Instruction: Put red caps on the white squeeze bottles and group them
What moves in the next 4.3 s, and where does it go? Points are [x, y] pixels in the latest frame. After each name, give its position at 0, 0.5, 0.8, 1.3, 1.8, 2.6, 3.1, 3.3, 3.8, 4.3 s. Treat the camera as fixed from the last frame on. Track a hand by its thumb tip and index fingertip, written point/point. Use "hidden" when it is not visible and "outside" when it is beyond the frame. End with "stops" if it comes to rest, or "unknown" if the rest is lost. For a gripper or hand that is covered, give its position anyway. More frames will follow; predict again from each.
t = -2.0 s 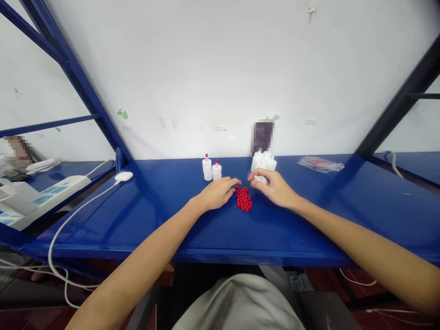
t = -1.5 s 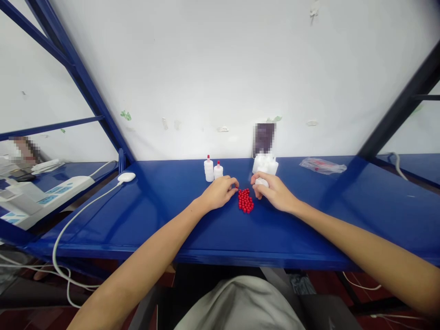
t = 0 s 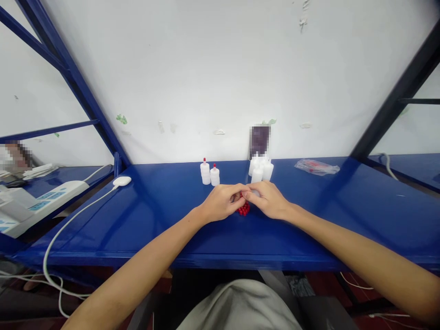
white nozzle top: [254, 193] [209, 164] [214, 163] [215, 168] stops
white nozzle top: hidden [259, 188] [259, 188] [253, 183] [253, 185] [252, 189] [251, 191] [230, 196] [206, 186] hidden
left hand: [245, 199]/[250, 196] [213, 160]/[211, 161] [215, 160]/[214, 160] [221, 171]/[223, 169] [234, 194]/[239, 194] [243, 194]/[247, 192] [244, 194]/[246, 192] [228, 192]/[227, 193] [210, 181]/[202, 184] [209, 187]/[215, 181]
right hand: [241, 191]/[246, 202] [242, 190]/[254, 195] [249, 187]/[252, 192] [251, 186]/[246, 185] [249, 188]/[245, 186] [242, 190]/[249, 199] [242, 189]/[247, 197] [244, 186]/[245, 192] [244, 188]/[245, 193] [244, 190]/[246, 195]

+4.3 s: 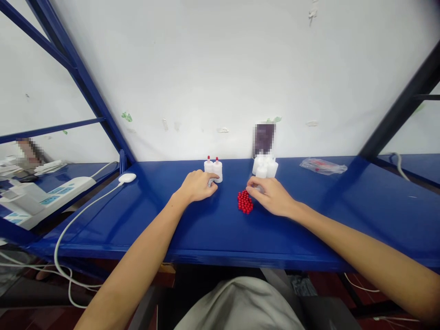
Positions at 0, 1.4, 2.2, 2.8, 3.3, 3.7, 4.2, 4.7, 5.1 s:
white nozzle top: hidden hidden [229, 184] [208, 179] stops
small red cap: hidden hidden [224, 176] [207, 173] stops
left hand: [213, 185]/[219, 179] [249, 196]/[253, 195] [226, 181]/[226, 180] [210, 176]/[206, 177] [227, 188]/[227, 187] [236, 198]/[241, 196] [236, 197]/[238, 196] [247, 187]/[246, 184] [248, 195]/[249, 192]
right hand: [247, 188]/[250, 193] [247, 192]/[249, 199] [247, 186]/[248, 192] [258, 181]/[254, 188] [256, 178]/[255, 186] [255, 181]/[256, 183] [253, 187]/[250, 188] [252, 191]/[256, 197] [248, 195]/[244, 200]

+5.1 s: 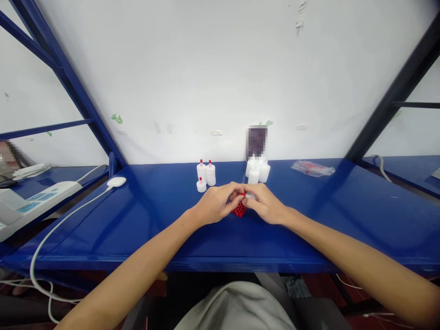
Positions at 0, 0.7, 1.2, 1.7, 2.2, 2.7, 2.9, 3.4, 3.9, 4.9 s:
white nozzle top: [250, 196] [217, 178] [199, 169] [201, 178] stops
white nozzle top: hidden hidden hidden hidden [252, 173] [255, 178] [256, 181] [250, 193] [249, 193] [241, 189]
small red cap: [244, 193] hidden hidden [199, 172] stops
left hand: [241, 198]/[242, 195] [239, 197]/[240, 196] [199, 170]/[196, 172] [203, 174]/[198, 176] [229, 197]/[234, 195] [231, 202]/[233, 201] [233, 195]/[233, 193] [241, 194]/[243, 191] [240, 195]/[241, 192] [233, 188]/[236, 185]
right hand: [242, 199]/[238, 203] [240, 195]/[243, 204] [264, 169]/[266, 159] [255, 171]/[256, 162] [247, 179]/[251, 171] [251, 174]/[251, 174] [248, 178]/[246, 181] [240, 196]/[242, 199] [240, 196]/[241, 199] [241, 187]/[243, 198]

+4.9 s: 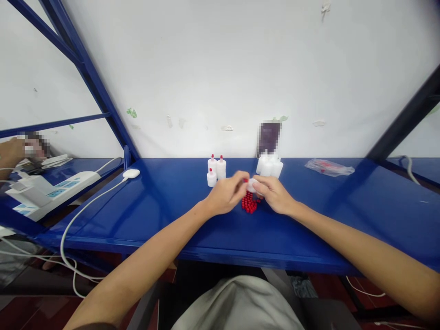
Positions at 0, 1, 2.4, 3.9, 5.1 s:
white nozzle top: [252, 185] [211, 172] [211, 172] [211, 172] hidden
white nozzle top: hidden [268, 184] [282, 171] [253, 175] [211, 168]
small red cap: [246, 181] [210, 166] [210, 166] [210, 166] hidden
small red cap: hidden hidden [269, 195] [246, 168] [209, 162]
left hand: [243, 184]/[247, 181] [257, 202]/[253, 196] [265, 195]/[266, 196] [247, 168]/[244, 166] [230, 182]/[234, 178]
right hand: [251, 183]/[253, 194] [263, 172]/[261, 185] [279, 157]/[274, 165] [260, 174]/[257, 187] [261, 171]/[260, 185]

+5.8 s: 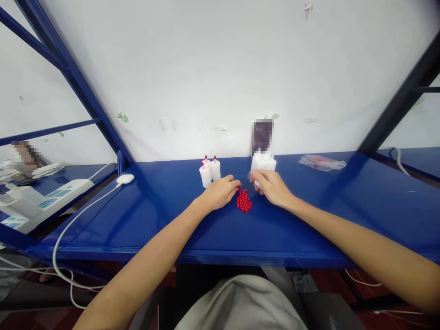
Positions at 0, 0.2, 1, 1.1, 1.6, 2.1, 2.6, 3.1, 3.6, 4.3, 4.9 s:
white nozzle top: [258, 184] [259, 184] [251, 187] [251, 187] [246, 189] [221, 186] [220, 185] [220, 184] [219, 183] [219, 183] hidden
white nozzle top: hidden hidden hidden hidden hidden [257, 187] [256, 185] hidden hidden hidden [222, 180]
small red cap: hidden hidden hidden hidden [239, 184] hidden hidden hidden [219, 180] [219, 180] hidden
left hand: [236, 188]/[240, 188] [240, 185]/[242, 184] [247, 191]/[254, 188] [249, 192]/[253, 190] [241, 187]/[241, 186] [221, 184]/[222, 177] [238, 190]/[242, 183] [245, 193]/[247, 189] [248, 197]/[247, 196] [248, 198]/[252, 194] [218, 179]/[218, 175]
right hand: [251, 172]/[252, 185] [252, 171]/[253, 186] [246, 187]/[245, 197] [246, 187]/[246, 198] [246, 183]/[252, 194] [252, 190]/[246, 186] [247, 189]/[246, 190] [244, 190]/[249, 197] [246, 195]/[247, 197] [247, 194]/[241, 195] [252, 183]/[249, 185]

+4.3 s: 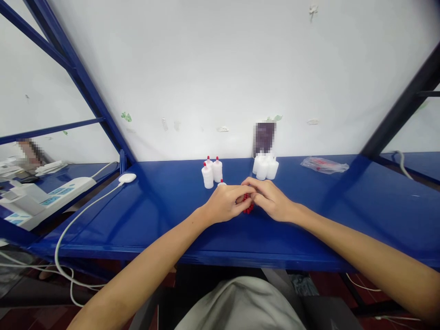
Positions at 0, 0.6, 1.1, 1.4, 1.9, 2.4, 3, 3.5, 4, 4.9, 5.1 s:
white nozzle top: hidden hidden hidden hidden [265, 197] hidden hidden hidden [250, 187] [222, 178] [221, 178]
small red cap: hidden hidden hidden hidden hidden hidden hidden hidden [244, 187] [220, 171] [220, 171]
left hand: [250, 200]/[254, 196] [220, 179]/[220, 176] [229, 183]/[231, 177] [237, 187]/[240, 182] [243, 189]/[248, 184] [245, 197]/[249, 194] [247, 198]/[251, 196] [248, 199]/[251, 196] [243, 191]/[245, 188] [220, 177]/[219, 168] [228, 180]/[228, 172]
right hand: [250, 196]/[243, 196] [254, 184]/[251, 186] [247, 189]/[239, 190] [245, 185]/[242, 188] [245, 182]/[247, 189] [246, 195]/[237, 188] [250, 195]/[239, 190] [251, 196]/[238, 188] [248, 187]/[242, 183] [284, 148]/[285, 135] [277, 153]/[276, 141]

